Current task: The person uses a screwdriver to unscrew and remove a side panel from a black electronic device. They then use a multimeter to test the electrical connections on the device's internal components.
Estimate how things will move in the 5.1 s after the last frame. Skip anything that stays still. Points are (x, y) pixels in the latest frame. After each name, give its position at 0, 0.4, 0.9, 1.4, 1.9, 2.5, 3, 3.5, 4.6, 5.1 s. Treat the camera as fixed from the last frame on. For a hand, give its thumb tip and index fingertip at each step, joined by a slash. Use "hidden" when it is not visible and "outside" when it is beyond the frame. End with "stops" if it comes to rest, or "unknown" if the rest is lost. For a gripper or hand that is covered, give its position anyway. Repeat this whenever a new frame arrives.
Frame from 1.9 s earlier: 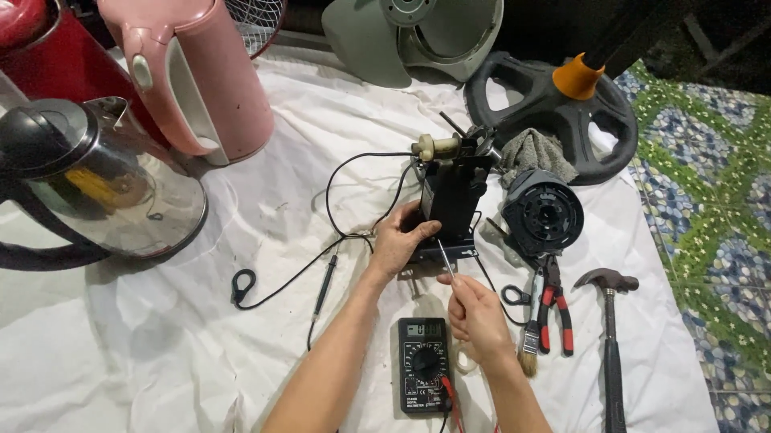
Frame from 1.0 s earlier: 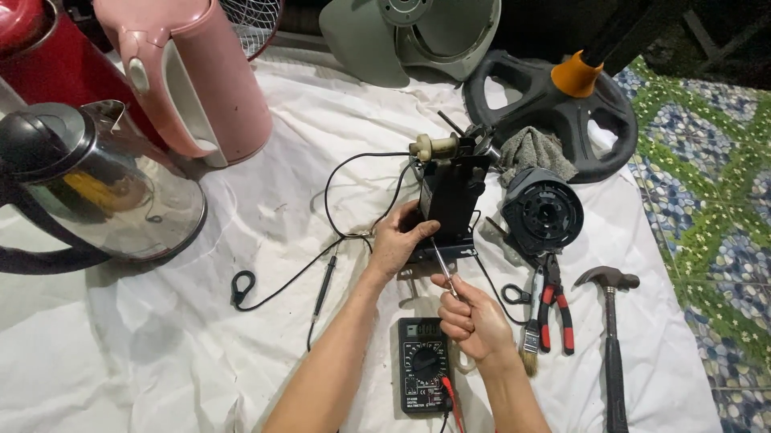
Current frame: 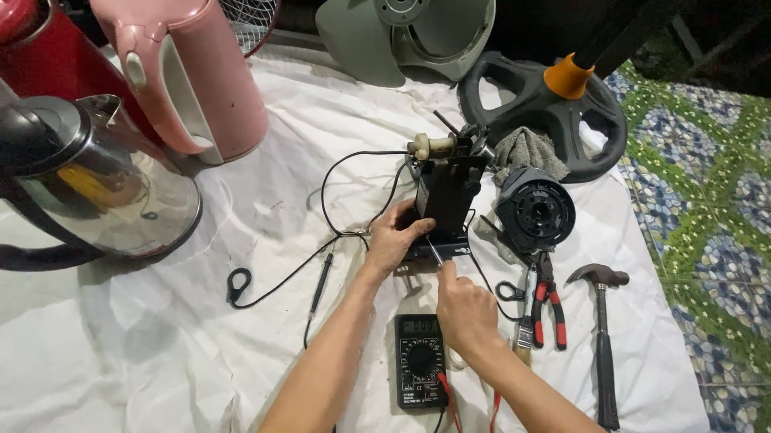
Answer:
right hand: (442, 279)/(447, 273) (454, 284)/(451, 274) (459, 278)/(457, 260) (456, 277)/(456, 258) (448, 272)/(450, 267) (443, 275)/(440, 274) (440, 273)/(449, 275) (442, 272)/(432, 288) (452, 276)/(458, 266) (446, 271)/(459, 264)

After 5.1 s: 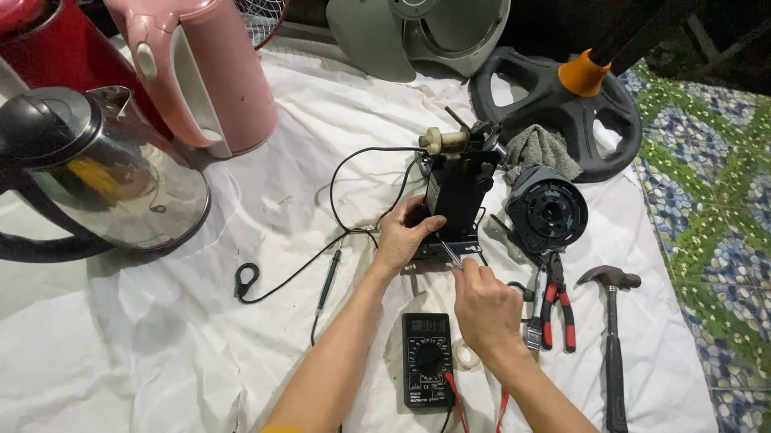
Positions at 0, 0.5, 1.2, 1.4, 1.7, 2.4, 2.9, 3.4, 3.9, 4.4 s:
black metal electronic device: (457, 198) (458, 201) (456, 202) (457, 203) (457, 203) (455, 205) (451, 210) (455, 216) (455, 217) (462, 222)
slim screwdriver: (458, 262) (454, 266) (457, 265) (457, 265) (454, 267) (510, 228) (496, 230) (489, 231) (484, 234) (487, 238)
left hand: (442, 216)/(426, 196) (445, 221)/(426, 198) (443, 218)/(429, 197) (442, 219)/(429, 199) (444, 220)/(427, 199) (445, 221)/(428, 200) (444, 226)/(433, 204) (452, 235)/(446, 212) (453, 234)/(443, 208) (456, 246)/(445, 213)
right hand: (455, 270)/(468, 264) (450, 275)/(454, 279) (454, 275)/(468, 291) (456, 273)/(468, 287) (454, 275)/(456, 289) (499, 239)/(496, 237) (483, 237)/(487, 232) (483, 238)/(485, 226) (480, 237)/(481, 231) (483, 241)/(481, 234)

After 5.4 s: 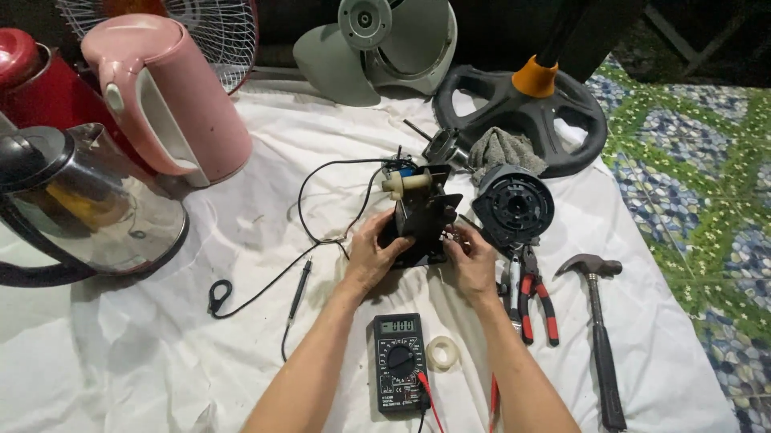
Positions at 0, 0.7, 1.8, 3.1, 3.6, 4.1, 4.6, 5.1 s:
black metal electronic device: (422, 223) (418, 223) (422, 236) (419, 238) (424, 229) (434, 226) (436, 227) (418, 233)
slim screwdriver: (453, 237) (468, 224) hidden (445, 255) (454, 250) (463, 245) (460, 246) hidden
black cord with a coiled end: (275, 280) (275, 280) (275, 280) (284, 278) (282, 274) (282, 275) (279, 279) (296, 271)
black digital multimeter: (400, 362) (400, 362) (400, 362) (400, 362) (400, 362) (400, 362) (406, 386) (406, 396)
left hand: (417, 240)/(401, 206) (411, 246)/(400, 213) (401, 245)/(400, 219) (386, 278)/(384, 269) (358, 281)/(374, 250) (361, 244)/(359, 245) (388, 328)/(393, 329) (308, 250)/(317, 242)
right hand: (443, 240)/(449, 227) (455, 234)/(454, 229) (447, 242)/(444, 239) (422, 269)/(454, 219) (419, 240)/(457, 222) (431, 241)/(469, 221) (429, 237)/(470, 227) (422, 244)/(455, 236)

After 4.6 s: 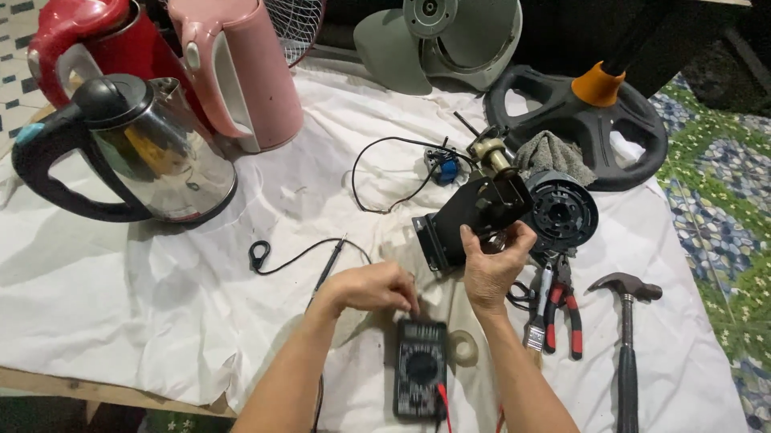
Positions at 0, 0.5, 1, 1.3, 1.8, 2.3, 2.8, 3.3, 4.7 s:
black metal electronic device: (473, 219) (455, 223) (456, 221) (451, 217) stops
slim screwdriver: (495, 241) hidden hidden hidden (486, 229) (512, 239) (478, 245) stops
left hand: (412, 309)/(417, 310) (344, 224)/(354, 217) (440, 269)/(428, 229) (435, 248)/(430, 223) (440, 265)/(422, 253) (430, 259)/(425, 250) (436, 259)/(424, 243) (435, 256)/(420, 235) (438, 251)/(426, 244)
right hand: (465, 228)/(509, 224) (458, 233)/(492, 231) (470, 245)/(466, 239) (460, 243)/(454, 237) (469, 230)/(467, 236) (501, 243)/(521, 243) (450, 250)/(452, 246) (460, 253)/(466, 249) (465, 246)/(465, 242)

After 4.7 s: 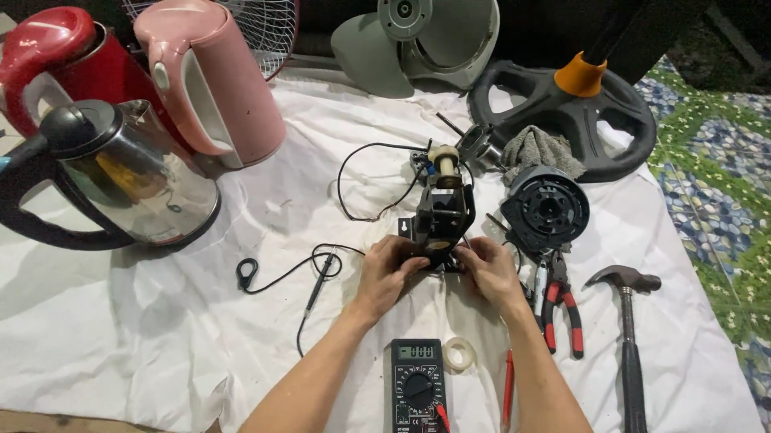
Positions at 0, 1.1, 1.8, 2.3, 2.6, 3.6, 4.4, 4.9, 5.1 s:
left hand: (430, 258)/(418, 252) (429, 258)/(416, 252) (425, 262)/(414, 254) (427, 260)/(412, 255) (428, 261)/(413, 257) (426, 263)/(412, 255) (430, 265)/(413, 250) (431, 258)/(419, 234) (429, 257)/(419, 236)

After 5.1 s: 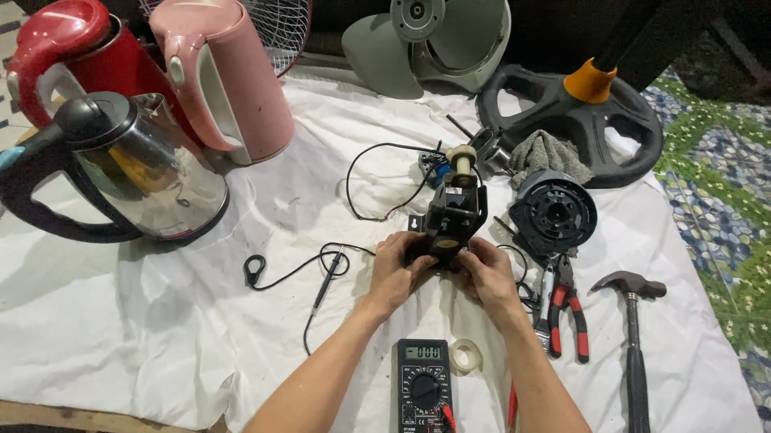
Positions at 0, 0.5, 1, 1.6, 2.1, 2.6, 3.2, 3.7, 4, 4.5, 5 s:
left hand: (437, 257)/(427, 236) (433, 266)/(420, 254) (429, 263)/(419, 262) (436, 266)/(418, 256) (426, 260)/(422, 255) (428, 256)/(423, 255) (431, 263)/(421, 253) (429, 266)/(421, 257) (428, 267)/(421, 258) (421, 255)/(420, 256) (419, 255)/(418, 255)
right hand: (457, 248)/(455, 247) (466, 249)/(462, 246) (464, 251)/(460, 247) (462, 252)/(459, 248) (463, 252)/(459, 248) (461, 256)/(457, 252) (453, 265)/(451, 253) (464, 262)/(458, 252) stops

